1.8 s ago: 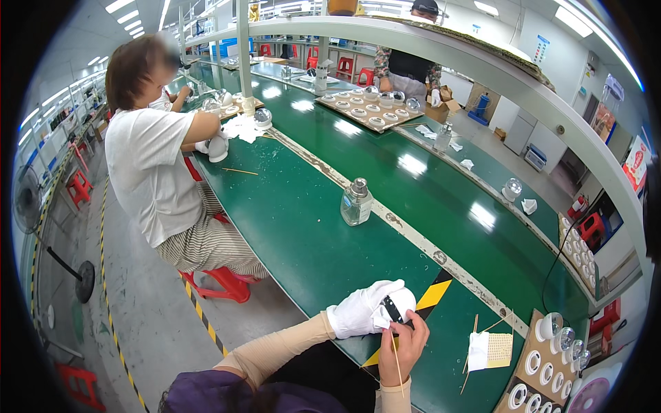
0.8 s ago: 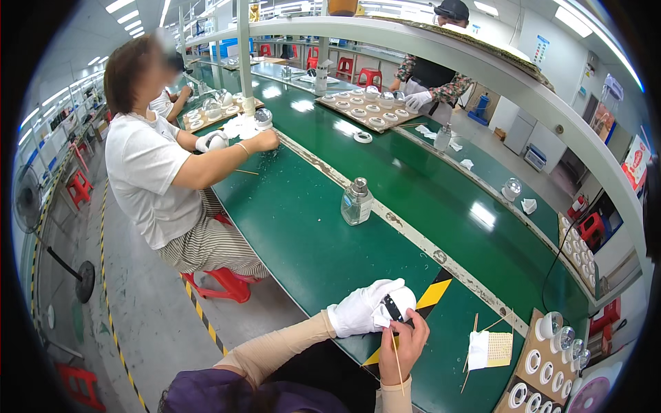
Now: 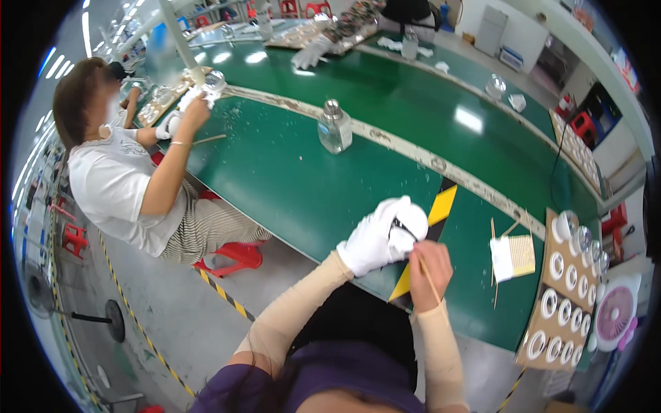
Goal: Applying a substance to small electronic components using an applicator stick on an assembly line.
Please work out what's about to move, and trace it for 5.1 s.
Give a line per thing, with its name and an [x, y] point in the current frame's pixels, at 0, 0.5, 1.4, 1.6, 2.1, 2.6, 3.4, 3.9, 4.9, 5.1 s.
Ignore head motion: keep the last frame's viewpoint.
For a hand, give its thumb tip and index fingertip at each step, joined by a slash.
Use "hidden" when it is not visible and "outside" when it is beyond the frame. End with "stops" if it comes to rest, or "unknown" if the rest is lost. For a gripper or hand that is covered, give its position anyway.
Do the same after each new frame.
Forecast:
thin wooden applicator stick: [429, 278] [445, 292] [441, 277] [425, 269] [437, 270] [442, 276] [433, 280] [448, 279] [454, 265] [456, 263]
small white wiping cloth: [401, 240] [402, 246] [407, 240] [400, 233] [404, 238] [412, 233] [401, 237] [416, 243] [408, 233] [417, 236]
left hand: [408, 247]/[402, 198] [412, 248]/[403, 197] [414, 250]/[404, 200] [412, 248]/[411, 203] [415, 250]/[406, 199] [408, 248]/[412, 200] [415, 246]/[404, 200] [420, 246]/[400, 198] [412, 237]/[412, 215] [416, 245]/[416, 208]
right hand: [412, 251]/[415, 248] [429, 263]/[433, 261] [420, 255]/[423, 247] [406, 240]/[407, 234] [416, 247]/[419, 243] [416, 248]/[423, 245] [412, 247]/[417, 246] [422, 250]/[425, 247] [420, 245]/[420, 240] [420, 248]/[421, 242]

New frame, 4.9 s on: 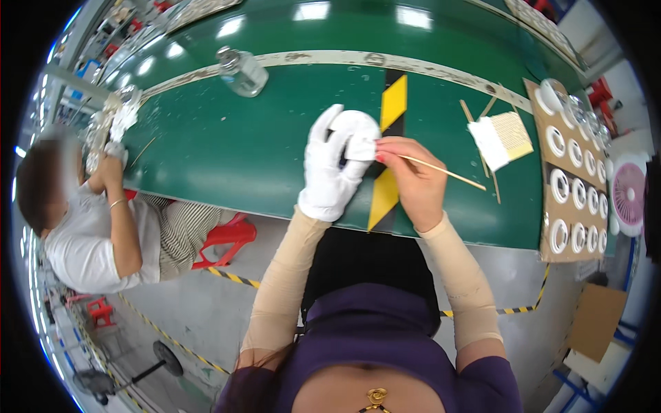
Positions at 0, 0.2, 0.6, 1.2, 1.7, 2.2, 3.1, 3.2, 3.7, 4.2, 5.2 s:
glass globe with white base: [353, 136] [358, 137] [359, 138] [362, 140] [364, 139] [366, 139] [361, 140] [361, 139] [362, 143] stops
thin wooden applicator stick: [432, 166] [434, 164] [439, 184] [339, 27] outside [428, 154] [405, 197] [408, 195] [411, 191] [416, 193] [434, 174]
small white wiping cloth: [362, 147] [375, 146] [376, 151] [371, 140] [373, 141] [383, 147] [375, 150] [375, 147] [372, 140] [378, 145] [377, 159]
left hand: [369, 149]/[358, 124] [380, 157]/[359, 115] [380, 159]/[359, 118] [382, 148]/[355, 110] [384, 150]/[354, 112] [387, 158]/[355, 109] [382, 157]/[353, 111] [379, 157]/[354, 111] [380, 160]/[353, 113] stops
right hand: [381, 155]/[377, 150] [384, 158]/[382, 151] [422, 149]/[399, 150] [307, 40]/[297, 43] [282, 9]/[268, 14] [417, 141]/[400, 146] [383, 175]/[379, 167] [381, 170]/[377, 161] [376, 163]/[375, 155] [382, 163]/[381, 156] [382, 160]/[383, 152]

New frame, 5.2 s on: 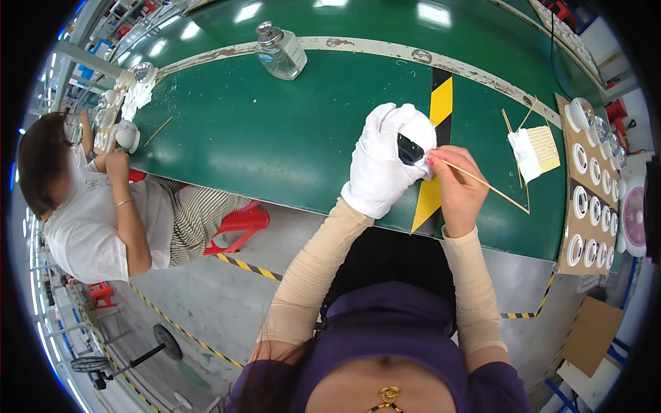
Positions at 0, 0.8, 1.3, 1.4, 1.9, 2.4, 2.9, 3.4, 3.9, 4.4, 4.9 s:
glass globe with white base: [414, 142] [413, 143] [414, 141] [412, 140] [412, 142] [412, 141] [412, 141] [409, 140] [402, 133] [408, 139] [408, 137]
thin wooden applicator stick: [480, 182] [484, 199] [447, 192] [458, 200] [471, 191] [468, 181] [473, 178] [487, 174] [497, 180] [472, 186] [486, 150]
small white wiping cloth: [426, 160] [424, 152] [419, 134] [417, 136] [417, 130] [413, 127] [414, 127] [413, 127] [430, 143] [452, 136] [456, 133]
left hand: [426, 162]/[407, 107] [427, 161]/[408, 111] [426, 163]/[407, 111] [429, 160]/[404, 107] [426, 160]/[397, 104] [427, 157]/[394, 105] [427, 158]/[394, 105] [430, 157]/[392, 106] [416, 157]/[382, 94] [421, 173]/[396, 102] [421, 171]/[394, 103]
right hand: [430, 161]/[432, 154] [484, 184]/[462, 182] [425, 172]/[418, 164] [437, 178]/[431, 168] [431, 162]/[433, 160] [429, 156]/[433, 154] [432, 157]/[435, 157] [431, 152]/[430, 148] [466, 142]/[453, 129] [484, 157]/[478, 133] [478, 140]/[475, 125]

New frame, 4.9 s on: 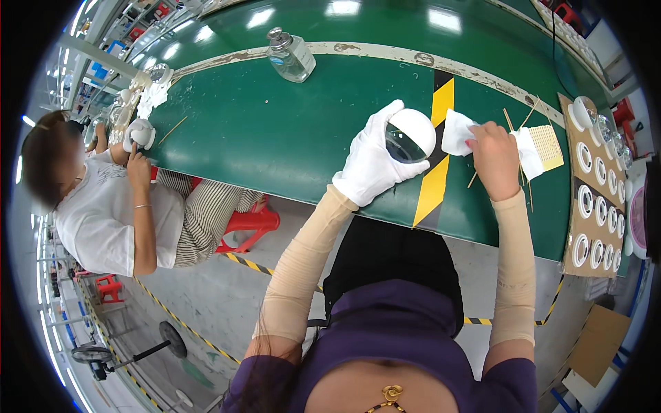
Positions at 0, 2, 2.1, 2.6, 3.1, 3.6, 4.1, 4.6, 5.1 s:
small white wiping cloth: [459, 133] [437, 169] [433, 182] [425, 181] [404, 157] [406, 150] [430, 111] [340, 31] [284, 38]
left hand: [423, 169]/[396, 104] [423, 169]/[399, 105] [424, 169]/[397, 105] [427, 171]/[399, 101] [422, 162]/[405, 109] [425, 162]/[401, 110] [426, 157]/[401, 101] stops
right hand: [480, 140]/[476, 125] [430, 144]/[432, 125] [423, 147]/[427, 124] [433, 175]/[432, 167] [402, 153]/[417, 149] [411, 148]/[424, 145] [432, 114]/[436, 115] [339, 22]/[345, 16] [285, 40]/[293, 36]

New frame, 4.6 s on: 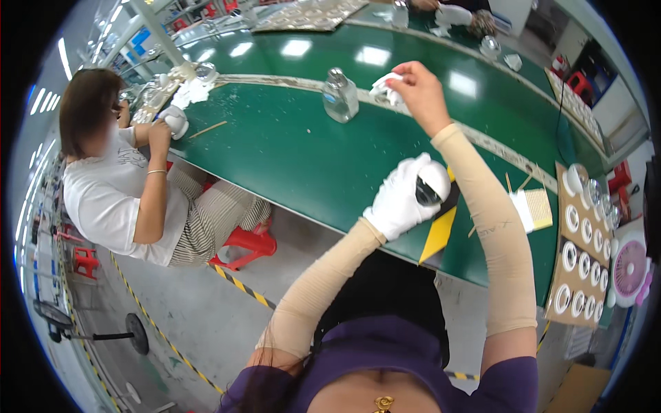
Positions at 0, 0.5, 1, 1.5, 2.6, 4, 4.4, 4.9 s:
small white wiping cloth: [387, 88] [337, 80] [339, 80] [342, 82] [439, 185] [435, 203] [430, 199] [431, 196]
right hand: [389, 80]/[393, 75] [337, 82]/[345, 80] [343, 81]/[346, 81] [341, 76]/[344, 79] [436, 206]/[445, 204] [423, 205]/[432, 200] stops

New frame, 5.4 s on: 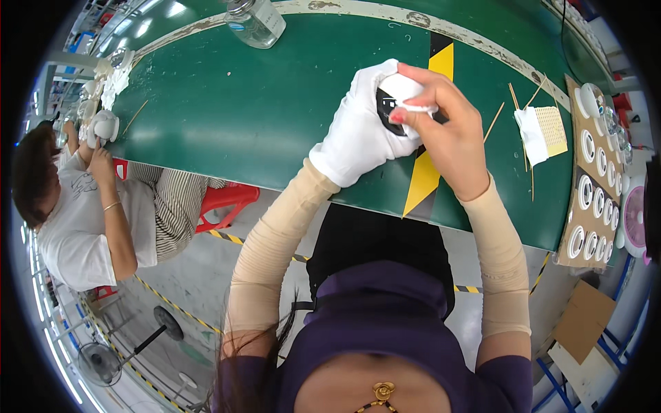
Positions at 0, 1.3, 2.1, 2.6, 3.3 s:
small white wiping cloth: [415, 114] [449, 74] [435, 111] [400, 86] [441, 111]
left hand: [410, 129]/[393, 67] [422, 144]/[387, 64] [418, 146]/[401, 72] [419, 144]/[400, 67] [426, 140]/[386, 65]
right hand: [399, 116]/[412, 109] [437, 62]/[433, 63] [418, 116]/[423, 96] [407, 100]/[404, 88] [449, 115]/[443, 103]

